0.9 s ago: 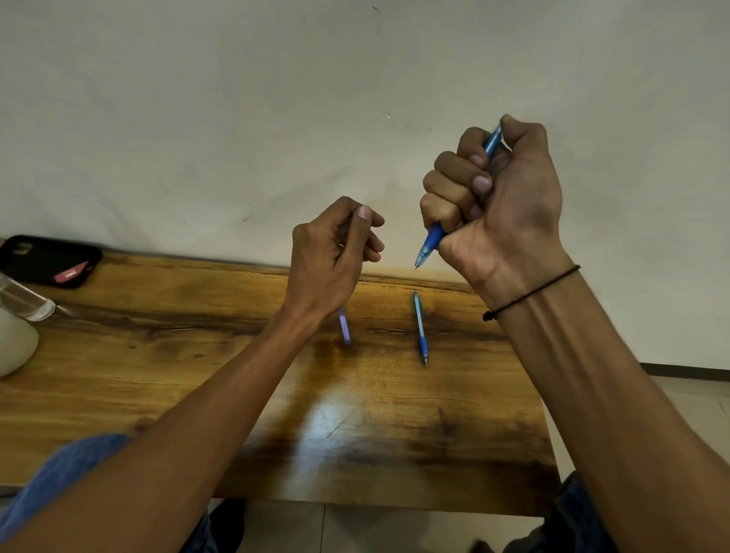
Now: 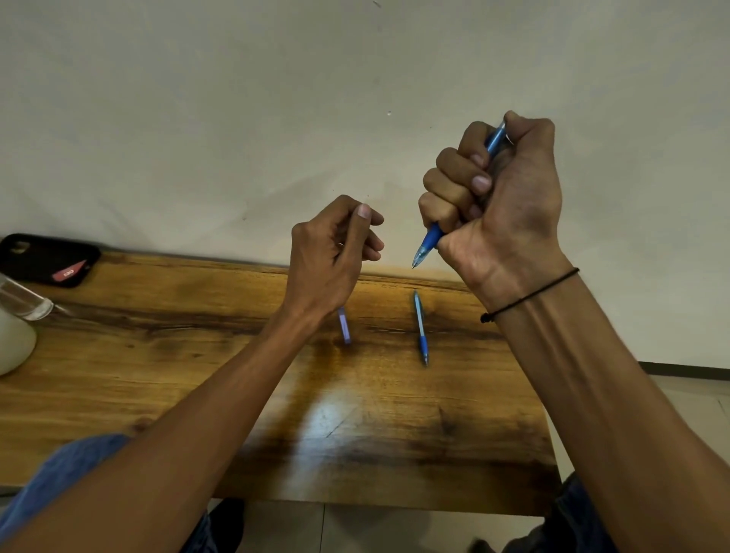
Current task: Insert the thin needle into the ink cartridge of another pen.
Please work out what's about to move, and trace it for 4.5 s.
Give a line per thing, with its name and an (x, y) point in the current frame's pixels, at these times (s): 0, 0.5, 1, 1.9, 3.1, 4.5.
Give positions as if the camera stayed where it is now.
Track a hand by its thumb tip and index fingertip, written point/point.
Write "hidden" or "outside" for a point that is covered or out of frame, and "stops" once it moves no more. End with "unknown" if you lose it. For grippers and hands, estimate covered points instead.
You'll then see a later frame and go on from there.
blue retractable pen: (462, 194) (459, 193) (464, 195) (462, 193) (419, 317) (388, 332)
left hand: (358, 204)/(369, 215) (354, 204)/(366, 216) (357, 206)/(369, 218) (356, 205)/(368, 217) (353, 207)/(366, 221) (351, 214)/(364, 229)
right hand: (498, 122)/(488, 170) (495, 123)/(485, 169) (503, 128)/(493, 171) (506, 126)/(478, 158) (398, 261)/(405, 275) (367, 302)/(388, 294)

